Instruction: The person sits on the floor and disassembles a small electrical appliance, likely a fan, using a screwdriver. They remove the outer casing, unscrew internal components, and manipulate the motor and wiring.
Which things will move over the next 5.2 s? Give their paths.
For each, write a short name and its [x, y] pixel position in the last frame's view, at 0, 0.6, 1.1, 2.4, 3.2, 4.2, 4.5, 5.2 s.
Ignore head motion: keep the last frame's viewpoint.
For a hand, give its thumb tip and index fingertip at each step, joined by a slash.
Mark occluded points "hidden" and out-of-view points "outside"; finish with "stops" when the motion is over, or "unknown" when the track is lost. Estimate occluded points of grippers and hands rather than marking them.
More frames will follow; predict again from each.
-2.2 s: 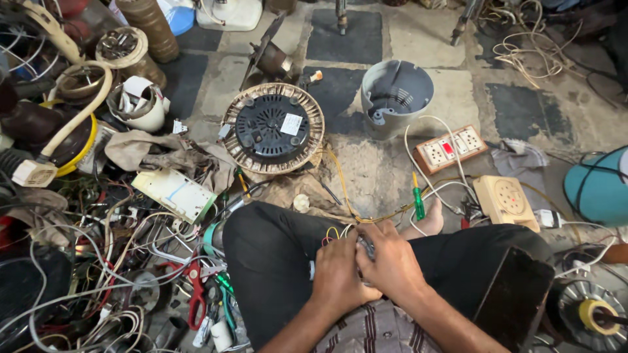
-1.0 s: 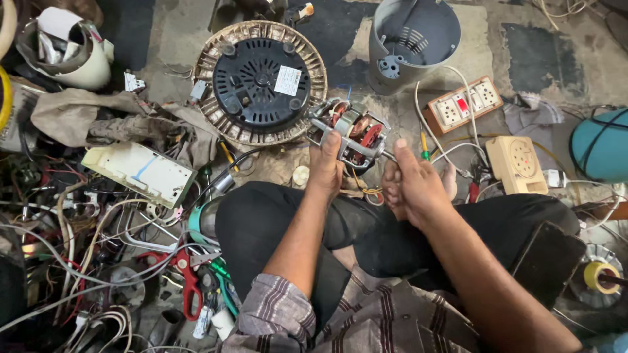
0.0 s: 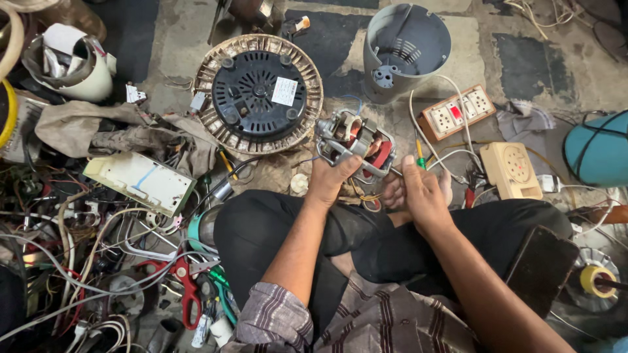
electric motor with copper windings: [356, 145] [352, 143] [355, 147] hidden [160, 285] stops
round black vented cover: [259, 93] [259, 93] [259, 93] [259, 93] [259, 93] [230, 72] [77, 79] [288, 67]
left hand: [359, 159]/[352, 132] [349, 157]/[352, 131] [317, 160]/[355, 115] [158, 292]/[102, 315] [199, 125]/[159, 104] [193, 91]/[179, 94] [54, 125]/[46, 138] [258, 90]/[237, 87]
right hand: [411, 161]/[393, 181] [388, 178]/[392, 171] [391, 146]/[369, 136] [331, 226]/[321, 221] [333, 220]/[323, 213] [346, 168]/[349, 142] [334, 142]/[333, 119] [326, 85]/[324, 74]

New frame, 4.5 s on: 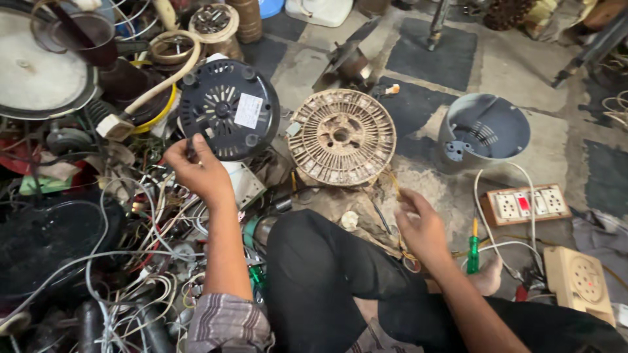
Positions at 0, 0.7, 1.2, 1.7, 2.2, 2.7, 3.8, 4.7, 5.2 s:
round black vented cover: [229, 110] [377, 138] [387, 151] [381, 144] [382, 147] [385, 150] [474, 182] stops
grey plastic housing: [485, 132] [485, 132] [485, 132] [480, 137] [476, 154] [480, 188] [478, 228] stops
left hand: [201, 135]/[192, 141] [348, 151]/[333, 144] [359, 170]/[351, 157] [358, 171]/[343, 151] [355, 165]/[348, 153] [355, 165]/[353, 156] [458, 174]/[441, 174] [463, 186]/[431, 183] [460, 187]/[428, 181]
right hand: [398, 211]/[403, 191] [406, 162]/[406, 152] [438, 170]/[439, 157] [486, 160]/[489, 167] [490, 181]/[484, 183] [479, 215]/[482, 212] [502, 199]/[513, 188] [494, 192]/[517, 179] [483, 195]/[518, 178]

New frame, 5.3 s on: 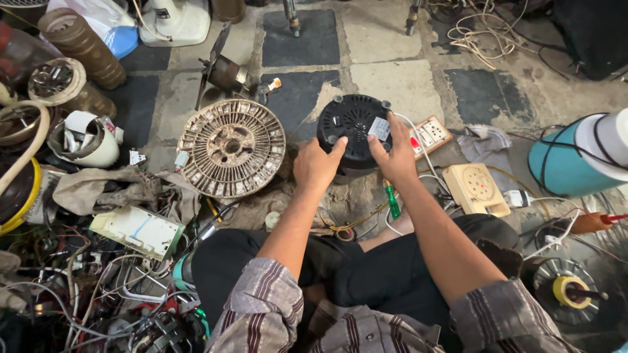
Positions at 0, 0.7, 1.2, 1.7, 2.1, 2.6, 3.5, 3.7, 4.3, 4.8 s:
round black vented cover: [355, 129] [361, 130] [394, 107] [513, 111] [366, 140] [339, 120] [316, 211] [333, 209] [361, 215] [356, 210]
grey plastic housing: [354, 172] [361, 169] hidden hidden hidden [358, 134] stops
left hand: [346, 140]/[323, 143] [349, 142]/[327, 138] [376, 140]/[337, 114] [484, 161]/[440, 108] [350, 151]/[320, 139] [301, 127]/[288, 116] [300, 224]/[288, 208] [310, 224]/[297, 202] [340, 198]/[347, 168] [324, 187]/[340, 164]
right hand: [371, 140]/[392, 115] [372, 140]/[389, 123] [403, 137]/[419, 117] [527, 147]/[546, 126] [376, 156]/[392, 149] [401, 162]/[415, 148] [357, 250]/[339, 239] [392, 211]/[395, 190] [395, 198]/[396, 197] [393, 190]/[392, 188]

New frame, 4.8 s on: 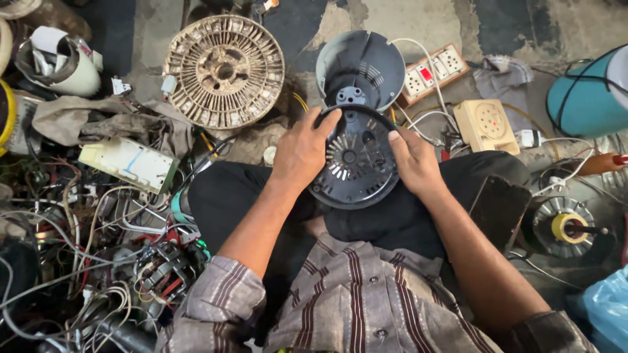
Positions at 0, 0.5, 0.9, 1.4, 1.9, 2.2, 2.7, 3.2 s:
round black vented cover: [351, 157] [352, 130] [346, 137] [345, 140] [417, 30] [352, 64] [356, 69] [349, 84]
grey plastic housing: [360, 71] [360, 71] [360, 71] [360, 71] [360, 71] [360, 71] [360, 71] [347, 101]
left hand: [317, 132]/[336, 104] [307, 114]/[303, 96] [298, 118]/[295, 102] [294, 126]/[287, 111] [292, 143]/[296, 136] [291, 142]/[295, 135] [337, 135]/[336, 106] [338, 134]/[341, 122]
right hand: [394, 136]/[392, 134] [450, 133]/[427, 127] [419, 141]/[378, 139] [390, 160]/[378, 152] [444, 52]/[469, 28] [367, 71]/[388, 54] [373, 79]/[388, 68] [390, 97]/[411, 81]

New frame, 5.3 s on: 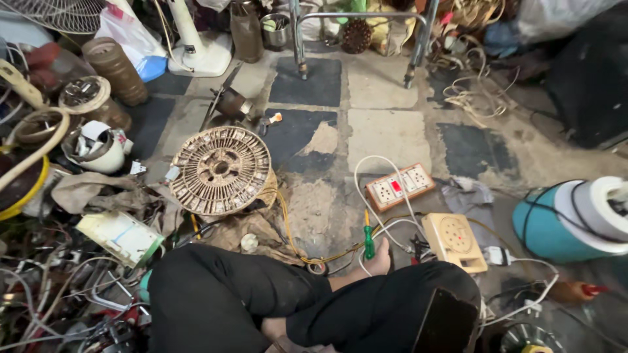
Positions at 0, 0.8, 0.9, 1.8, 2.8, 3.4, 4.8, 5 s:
steel mixer jar: [146, 285] [146, 285] [147, 283] [145, 246] [351, 257] [329, 247] [334, 250] [328, 246]
left hand: [208, 176]/[217, 139] [102, 297]/[99, 278] [114, 301]/[111, 274] [120, 250]/[119, 244] [302, 231]/[310, 216] [283, 229]/[288, 214] [291, 229]/[294, 210] [289, 228]/[292, 211]
right hand: [623, 260]/outside [360, 227]/[364, 215] [363, 230]/[367, 218] [410, 236]/[417, 224] [367, 232]/[345, 219] [366, 246]/[347, 232] [364, 248]/[349, 242] [362, 242]/[346, 229]

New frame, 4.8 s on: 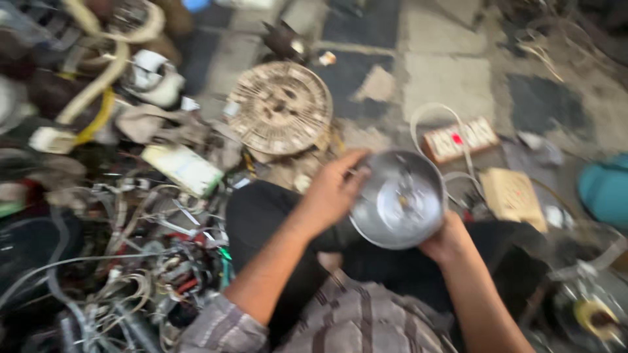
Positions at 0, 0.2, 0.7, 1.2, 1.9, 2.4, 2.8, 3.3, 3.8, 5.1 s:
steel mixer jar: [397, 200] [392, 195] [398, 186] [424, 186] [482, 174] [522, 179] [465, 219] [577, 186] [620, 213] [375, 100]
small round off-white cap: [303, 183] [303, 183] [303, 183] [303, 183] hidden hidden [281, 169] hidden hidden hidden
left hand: [369, 172]/[371, 152] [365, 172]/[367, 155] [389, 194]/[388, 171] [387, 198]/[377, 172] [323, 180]/[325, 173] [315, 180]/[313, 174] [283, 178]/[284, 166] [232, 203]/[226, 188] [343, 182]/[341, 175] [369, 119]/[363, 118]
right hand: [428, 200]/[409, 193] [431, 192]/[411, 180] [441, 179]/[406, 170] [427, 176]/[400, 172] [481, 178]/[461, 167] [504, 176]/[479, 161] [481, 216]/[463, 202] [566, 196]/[520, 170] [615, 231]/[576, 199] [421, 192]/[424, 191]

